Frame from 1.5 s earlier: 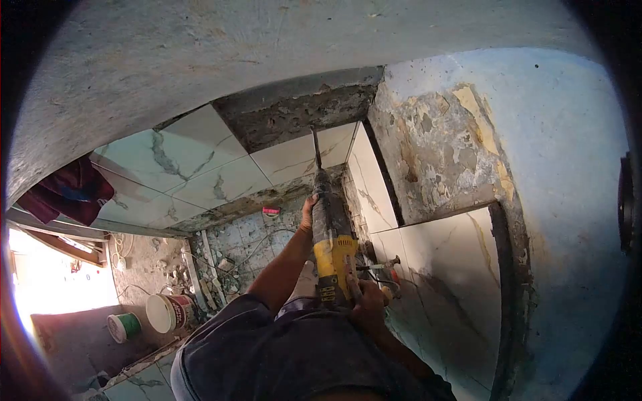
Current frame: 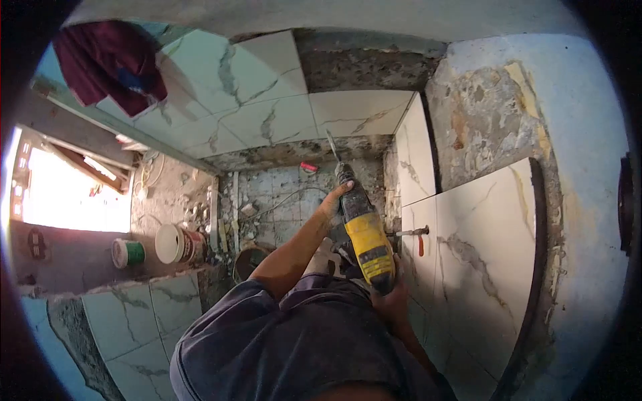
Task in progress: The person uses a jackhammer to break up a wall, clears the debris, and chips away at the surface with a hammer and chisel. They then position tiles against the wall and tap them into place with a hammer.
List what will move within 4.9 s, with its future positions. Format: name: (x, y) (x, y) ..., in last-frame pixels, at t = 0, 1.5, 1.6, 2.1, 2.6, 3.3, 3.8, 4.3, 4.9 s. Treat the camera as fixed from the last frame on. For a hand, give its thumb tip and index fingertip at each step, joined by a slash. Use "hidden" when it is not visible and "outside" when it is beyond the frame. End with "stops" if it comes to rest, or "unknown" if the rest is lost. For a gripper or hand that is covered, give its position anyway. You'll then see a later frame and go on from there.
yellow and black jackhammer: (365, 231) (165, 187) (163, 188) (186, 187) (211, 194) stops
claw hammer with orange handle: hidden hidden hidden hidden hidden hidden (213, 275) (213, 275) (238, 290)
black power cord with white socket: (281, 203) (281, 203) (281, 203) (281, 203) (281, 203) (281, 203) (268, 223) (255, 224) (255, 224)
left hand: (349, 181)/(359, 189) (135, 310)/(125, 308) (139, 310)/(131, 310) (135, 339)/(128, 340) (105, 294)/(102, 302) (144, 297)/(143, 301) (178, 301)/(175, 307) (223, 295)/(224, 299) (248, 282)/(244, 281)
right hand: (373, 285)/(394, 256) (159, 192)/(163, 188) (158, 192)/(161, 190) (184, 186)/(185, 189) (213, 197)/(215, 201) (248, 221)/(248, 214) (246, 222)/(247, 219) (233, 240)/(235, 238) (242, 197)/(243, 196)

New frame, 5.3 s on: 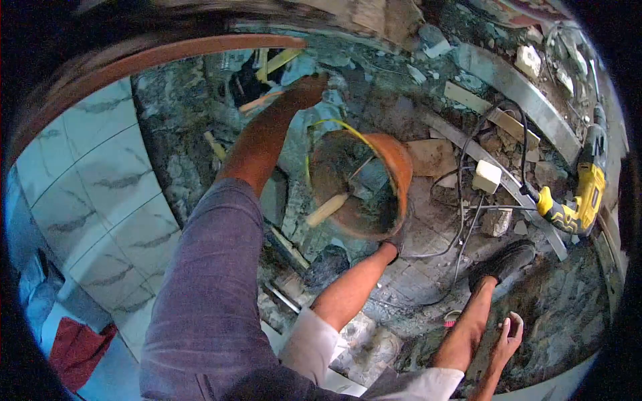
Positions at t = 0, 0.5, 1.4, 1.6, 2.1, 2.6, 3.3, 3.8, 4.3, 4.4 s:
claw hammer with orange handle: (281, 95) (199, 331) (142, 387) (131, 338) (130, 347) (149, 322) (186, 311) (260, 321) (252, 275) (232, 273)
left hand: (310, 97)/(317, 86) (227, 302)/(226, 288) (121, 389)/(113, 381) (168, 353)/(171, 335) (123, 351)/(124, 337) (149, 319)/(158, 309) (182, 304)/(178, 308) (223, 294)/(216, 294) (219, 295)/(218, 285) (208, 302)/(214, 290)
right hand: (508, 319)/(511, 314) outside/(476, 394) outside/(165, 398) (130, 375)/(129, 363) (138, 358)/(143, 344) (145, 316)/(146, 307) (184, 165)/(185, 166) (215, 162)/(220, 152) (211, 170)/(215, 167) (203, 215)/(210, 209)

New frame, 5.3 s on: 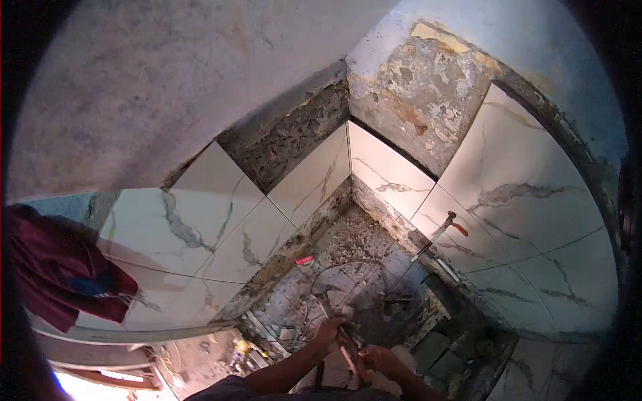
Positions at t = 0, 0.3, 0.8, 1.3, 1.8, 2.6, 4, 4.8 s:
claw hammer with orange handle: (339, 336) (323, 324) (341, 284) (380, 263) (374, 272) hidden hidden hidden
steel chisel: (353, 341) (336, 324) (300, 294) (313, 312) (313, 331) (239, 243) (227, 239) (239, 239)
left hand: (343, 320)/(346, 321) (327, 307)/(328, 307) (301, 301)/(307, 296) (320, 306)/(318, 311) (320, 331)/(321, 326) (244, 238)/(234, 240) (239, 232)/(224, 238) (249, 233)/(237, 240)
right hand: (365, 354)/(360, 357) (328, 356)/(331, 358) (356, 318)/(354, 304) (386, 275)/(393, 273) (380, 277)/(385, 276) (371, 247)/(376, 245) (299, 258)/(298, 252) (277, 199)/(275, 187)

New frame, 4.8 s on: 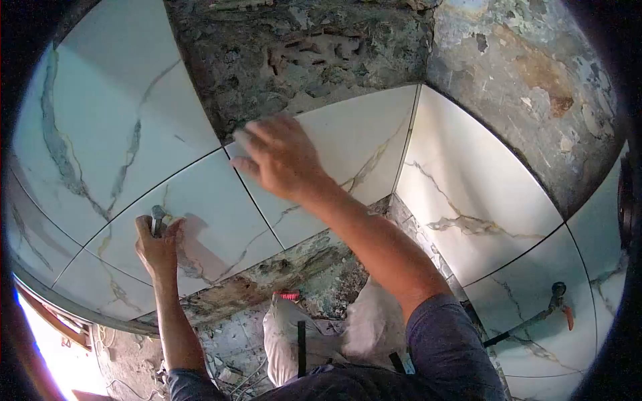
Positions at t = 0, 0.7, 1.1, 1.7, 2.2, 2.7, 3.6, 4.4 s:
right hand: (240, 163)/(245, 136) (267, 143)/(279, 122) (378, 91)/(390, 87) (371, 93)/(382, 86) (357, 99)/(372, 93) (386, 79)/(398, 84) (351, 87)/(366, 91) (323, 87)/(335, 70)

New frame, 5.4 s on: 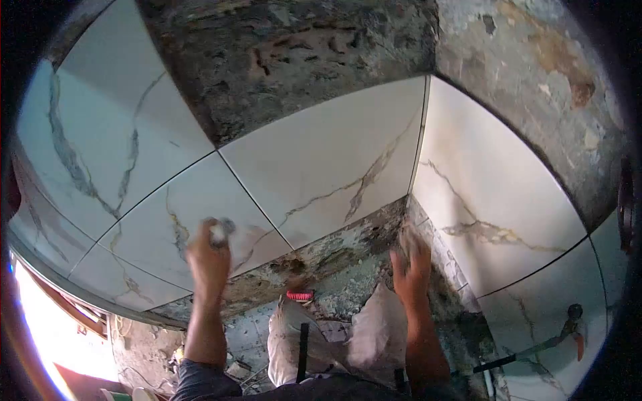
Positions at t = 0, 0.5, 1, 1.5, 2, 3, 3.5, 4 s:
steel chisel: (220, 233) (157, 200) (159, 200) (160, 200) (160, 200) (246, 272) (354, 212) (363, 212)
left hand: (226, 234)/(216, 225) (178, 202)/(158, 204) (177, 201)/(158, 206) (179, 200)/(158, 204) (179, 201)/(157, 202) (265, 272)/(255, 255) (390, 246)/(388, 235) (388, 235)/(378, 227)
right hand: (393, 255)/(405, 238) (250, 158)/(266, 128) (324, 111)/(342, 94) (312, 101)/(338, 98) (366, 88)/(383, 85) (410, 310)/(413, 312) (398, 329)/(400, 335) (393, 324)/(393, 327)

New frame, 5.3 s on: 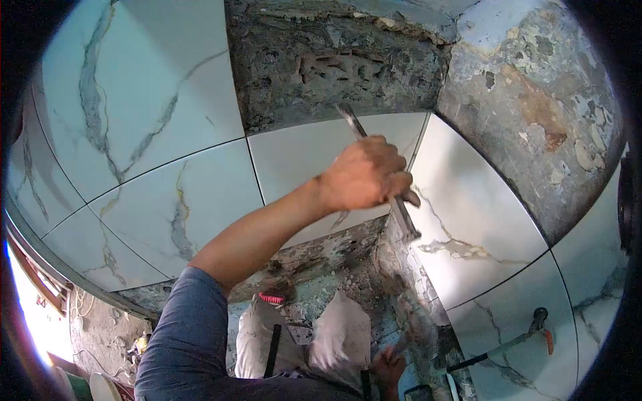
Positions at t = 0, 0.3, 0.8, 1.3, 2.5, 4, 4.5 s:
claw hammer with orange handle: (403, 344) (431, 318) (408, 279) (435, 322) (466, 342) (430, 260) (455, 285)
steel chisel: (379, 172) (377, 165) (380, 164) (383, 159) (395, 161) (399, 151) (391, 142)
left hand: (404, 200)/(393, 185) (399, 188)/(388, 171) (398, 176)/(390, 166) (400, 169)/(393, 157) (415, 173)/(403, 162) (423, 167)/(411, 153) (415, 154)/(401, 143)
right hand: (386, 328)/(386, 322) (386, 322)/(391, 316) (370, 285)/(370, 287) (388, 293)/(381, 300) (399, 304)/(402, 303) (388, 275)/(390, 286) (406, 282)/(403, 290)

